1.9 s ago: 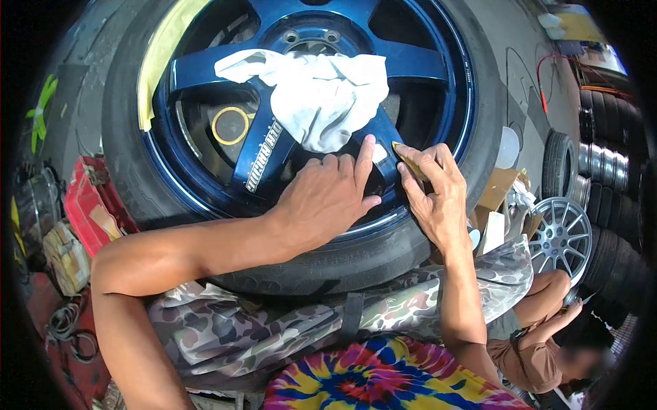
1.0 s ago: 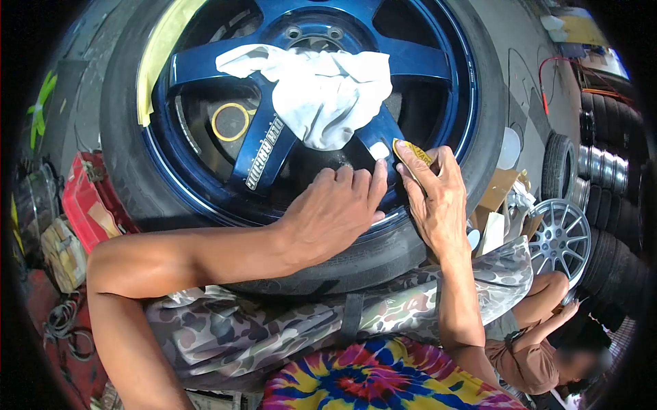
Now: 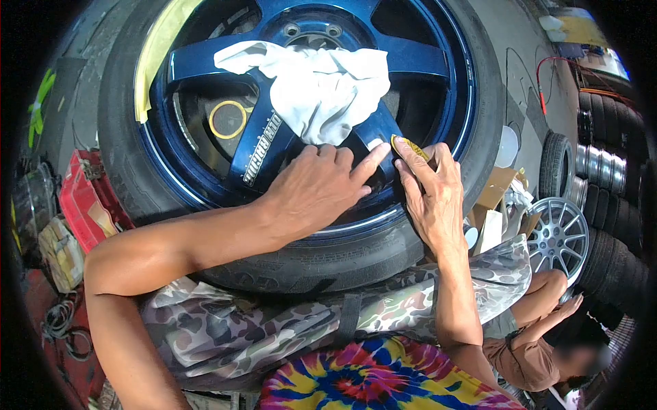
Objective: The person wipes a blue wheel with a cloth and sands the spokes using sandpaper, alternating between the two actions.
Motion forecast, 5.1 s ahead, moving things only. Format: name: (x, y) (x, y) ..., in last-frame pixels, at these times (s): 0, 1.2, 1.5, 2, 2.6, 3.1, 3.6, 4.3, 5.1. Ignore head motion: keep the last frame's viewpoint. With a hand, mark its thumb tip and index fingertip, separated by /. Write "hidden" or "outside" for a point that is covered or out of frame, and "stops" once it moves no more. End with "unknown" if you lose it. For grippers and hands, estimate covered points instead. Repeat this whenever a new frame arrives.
white cloth: (321, 86) (321, 86) (321, 86) (321, 86) (321, 86) (321, 86) (321, 86) (334, 102) (348, 67)
yellow and black sandpaper: (412, 150) (415, 147) (427, 144) (430, 146) (429, 146) (427, 145) (439, 143) (466, 141) (474, 145)
left hand: (355, 190)/(376, 144) (367, 203)/(382, 163) (371, 158)/(346, 175) (379, 133)/(348, 178) (378, 137)/(343, 175) (391, 146)/(352, 178) (380, 145)/(345, 191) (405, 210)/(426, 166) (375, 100)/(364, 43)
right hand: (400, 169)/(399, 140) (403, 164)/(403, 136) (415, 158)/(415, 133) (418, 160)/(419, 137) (416, 161)/(418, 136) (414, 161)/(416, 136) (431, 159)/(434, 122) (457, 157)/(462, 124) (466, 162)/(471, 131)

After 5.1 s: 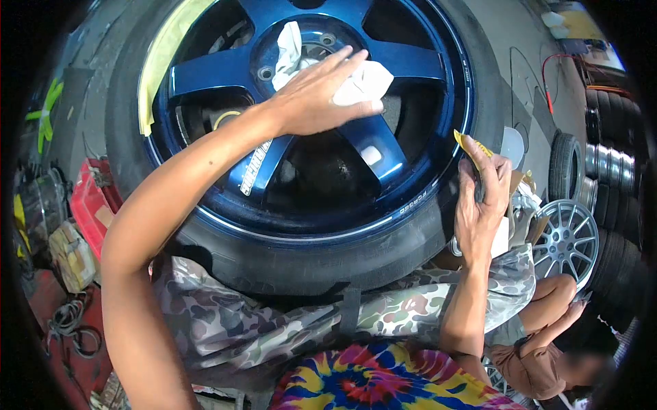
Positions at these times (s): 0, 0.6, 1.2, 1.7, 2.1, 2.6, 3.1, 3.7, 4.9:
white cloth: (344, 76) (333, 74) (332, 73) (331, 75) (331, 73) (334, 77) (327, 77) (317, 75) (315, 74)
yellow and black sandpaper: (472, 150) (464, 159) (468, 160) (461, 159) (464, 157) (466, 179) (439, 179) (412, 174) (387, 169)
left hand: (371, 107)/(360, 50) (372, 168)/(360, 64) (362, 147)/(360, 64) (368, 147)/(357, 64) (354, 101)/(352, 72) (358, 139)/(344, 74) (372, 132)/(343, 73) (380, 140)/(349, 78) (357, 105)/(343, 92)
right hand: (465, 167)/(469, 136) (454, 154)/(458, 137) (451, 152)/(456, 133) (450, 151)/(457, 140) (453, 157)/(456, 157) (457, 163)/(468, 171) (429, 168)/(443, 171) (404, 182)/(415, 164) (403, 184)/(390, 145)

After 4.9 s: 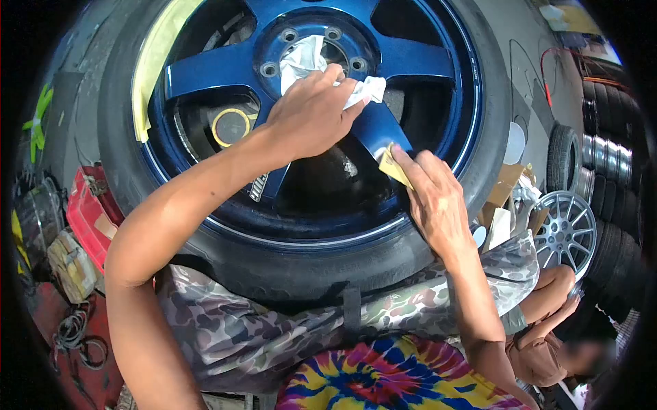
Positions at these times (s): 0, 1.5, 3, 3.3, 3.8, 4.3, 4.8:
yellow and black sandpaper: (394, 167) (395, 169) (409, 168) (385, 161) stops
left hand: (363, 102)/(348, 88) (358, 101)/(349, 83) (361, 164)/(345, 82) (341, 163)/(349, 85) (340, 157)/(352, 80) (340, 161)/(352, 83) (340, 164)/(352, 84)
right hand: (410, 181)/(398, 144) (407, 185)/(395, 148) (413, 176)/(403, 142) (395, 175)/(382, 138) stops

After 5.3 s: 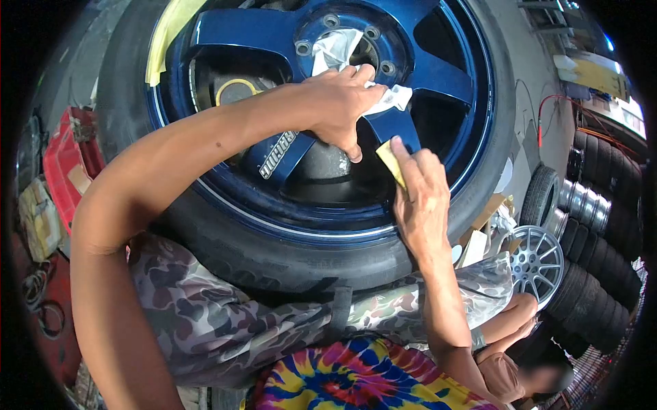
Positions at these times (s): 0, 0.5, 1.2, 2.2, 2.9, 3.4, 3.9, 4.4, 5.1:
white cloth: (348, 60) (349, 60) (348, 60) (349, 60) (350, 63) (353, 65) (360, 69) (361, 74) (357, 80)
yellow and black sandpaper: (390, 162) (386, 166) (397, 166) (400, 164) (442, 191) (451, 192) (446, 193) (512, 224) (517, 169)
left hand: (351, 159)/(378, 87) (349, 158)/(378, 88) (351, 158)/(380, 85) (356, 156)/(375, 88) (401, 151)/(376, 83) (394, 157)/(382, 79) (386, 167)/(380, 82) (368, 101)/(368, 70) (370, 210)/(397, 162)
right hand: (400, 180)/(397, 139) (398, 181)/(393, 139) (407, 182)/(403, 140) (411, 178)/(406, 140) (435, 194)/(443, 171) (444, 189)/(452, 175) (443, 186)/(453, 187) (515, 236)/(526, 228) (515, 169)/(521, 164)

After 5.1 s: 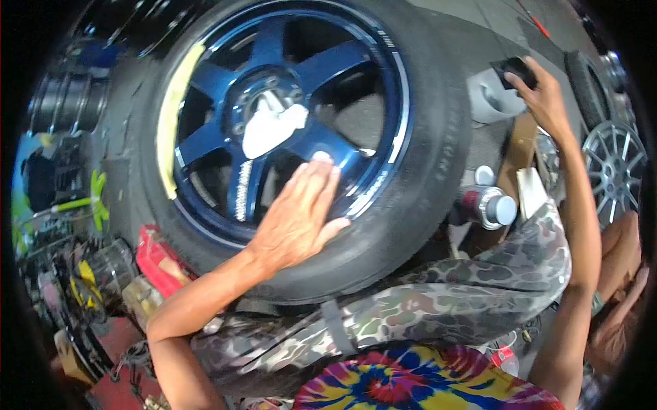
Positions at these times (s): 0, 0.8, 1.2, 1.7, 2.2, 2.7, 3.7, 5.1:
yellow and black sandpaper: (514, 73) (503, 103) stops
left hand: (340, 219)/(335, 166) (322, 185)/(319, 151) (333, 197)/(328, 165) (315, 185)/(315, 156) (322, 189)/(322, 162) (306, 147)/(320, 176) (313, 146)/(325, 173) (310, 141)/(325, 169)
right hand: (509, 74)/(516, 63) (502, 105)/(506, 99) stops

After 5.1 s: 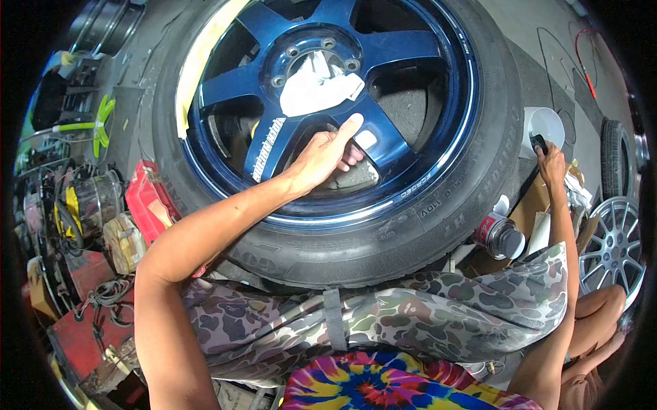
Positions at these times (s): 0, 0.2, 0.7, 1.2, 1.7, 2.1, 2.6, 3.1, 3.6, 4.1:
left hand: (357, 116)/(359, 150) (366, 127)/(364, 157) (386, 153)/(359, 178) (364, 126)/(360, 158) (360, 122)/(362, 153) (354, 115)/(362, 157) (358, 117)/(358, 152) (386, 191)/(363, 179) (369, 195)/(375, 132) (364, 184)/(366, 129)

